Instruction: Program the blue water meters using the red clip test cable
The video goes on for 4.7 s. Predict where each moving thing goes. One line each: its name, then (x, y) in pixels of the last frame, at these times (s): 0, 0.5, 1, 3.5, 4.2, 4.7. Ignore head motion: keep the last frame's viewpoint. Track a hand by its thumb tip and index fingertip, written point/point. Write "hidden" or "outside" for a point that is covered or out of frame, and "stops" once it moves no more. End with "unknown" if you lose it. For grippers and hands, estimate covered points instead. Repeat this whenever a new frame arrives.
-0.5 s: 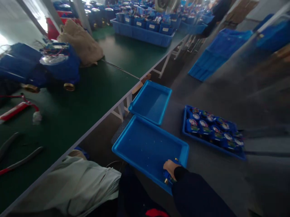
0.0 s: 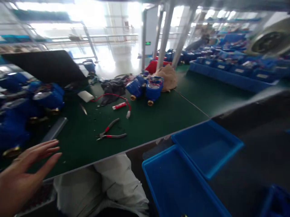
blue water meter: hidden (154, 137) (72, 140) (49, 136) stops
red-handled cutting pliers: (110, 132) (110, 132) (110, 132) (34, 138) (45, 141) (105, 134)

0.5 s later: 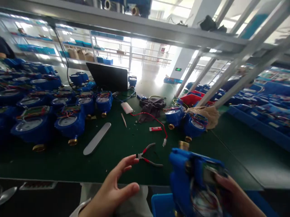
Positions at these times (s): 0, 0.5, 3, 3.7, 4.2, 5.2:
blue water meter: (197, 184) (120, 151) (114, 145) stops
red clip test cable: (160, 123) (160, 123) (160, 123) (160, 123) (160, 123) (151, 111)
red-handled cutting pliers: (147, 157) (147, 157) (119, 152) (121, 156) (149, 158) (147, 155)
left hand: (135, 179)/(134, 155) (112, 148)/(110, 142) (100, 148)/(104, 148) (98, 149)/(103, 149) (94, 151)/(100, 152) (114, 147)/(107, 132)
right hand: (204, 172)/(192, 172) (121, 132)/(119, 140) (121, 159)/(112, 165) (125, 164)/(121, 170) (156, 167)/(146, 154) (131, 130)/(131, 129)

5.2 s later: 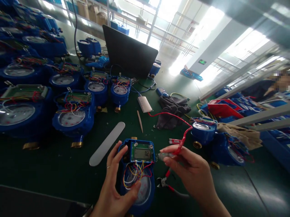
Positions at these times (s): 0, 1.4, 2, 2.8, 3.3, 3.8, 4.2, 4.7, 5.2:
red clip test cable: (189, 128) (177, 128) stops
left hand: (134, 174)/(125, 148) (140, 182)/(126, 150) (139, 180)/(127, 149) stops
right hand: (163, 158)/(162, 154) (156, 157)/(156, 153) stops

